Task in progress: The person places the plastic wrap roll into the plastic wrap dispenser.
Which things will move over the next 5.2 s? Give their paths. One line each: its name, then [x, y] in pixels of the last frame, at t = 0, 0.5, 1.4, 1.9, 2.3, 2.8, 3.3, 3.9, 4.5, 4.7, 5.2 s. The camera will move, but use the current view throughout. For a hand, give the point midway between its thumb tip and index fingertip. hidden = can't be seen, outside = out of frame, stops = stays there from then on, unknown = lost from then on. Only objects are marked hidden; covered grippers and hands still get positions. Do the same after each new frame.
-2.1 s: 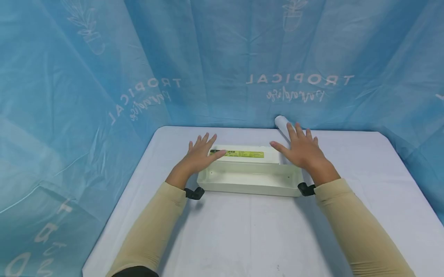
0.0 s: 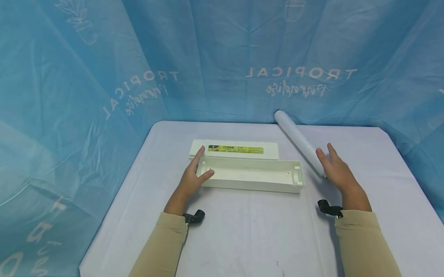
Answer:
right hand: [318, 147] [317, 151] [313, 156] [313, 159] [312, 159] [312, 159] [314, 157] [317, 157] [319, 155] stops

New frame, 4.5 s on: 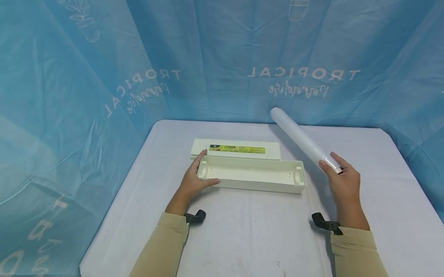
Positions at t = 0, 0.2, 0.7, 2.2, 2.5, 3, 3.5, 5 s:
plastic wrap roll: [306, 140] [307, 140] [307, 140] [302, 138] [300, 138] [292, 142] [282, 147] [265, 160]
right hand: [321, 155] [322, 156] [323, 155] [324, 150] [323, 150] [317, 151] [309, 155] [297, 161]

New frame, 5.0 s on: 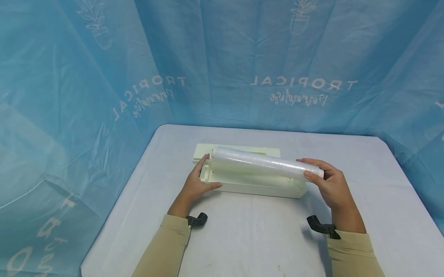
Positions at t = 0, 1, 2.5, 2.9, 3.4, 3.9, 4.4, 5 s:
plastic wrap roll: [267, 164] [258, 173] [254, 175] stops
right hand: [298, 166] [286, 171] [281, 173] [280, 172] [279, 174] [278, 176] [278, 178] [283, 173]

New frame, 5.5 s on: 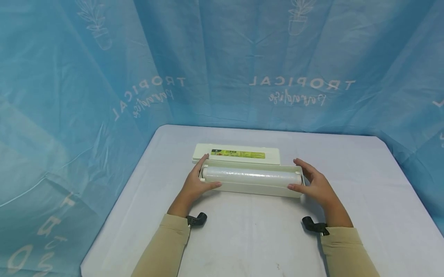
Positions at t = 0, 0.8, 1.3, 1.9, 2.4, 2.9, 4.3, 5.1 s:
white dispenser lid with yellow-green label: [237, 154] [237, 154] [237, 154] [237, 154] [237, 154] [237, 153] [233, 150] [229, 144]
left hand: [210, 167] [210, 167] [209, 166] [199, 156] [194, 152] [205, 153] [196, 155] [192, 150]

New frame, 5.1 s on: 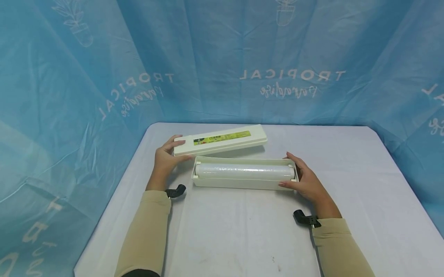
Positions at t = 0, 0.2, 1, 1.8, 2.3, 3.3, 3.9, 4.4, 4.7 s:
white dispenser lid with yellow-green label: [221, 140] [221, 139] [228, 142] [235, 149] [238, 153] [241, 157] [243, 159] stops
left hand: [184, 148] [184, 147] [188, 151] [192, 156] [194, 158] [197, 161] [199, 163] stops

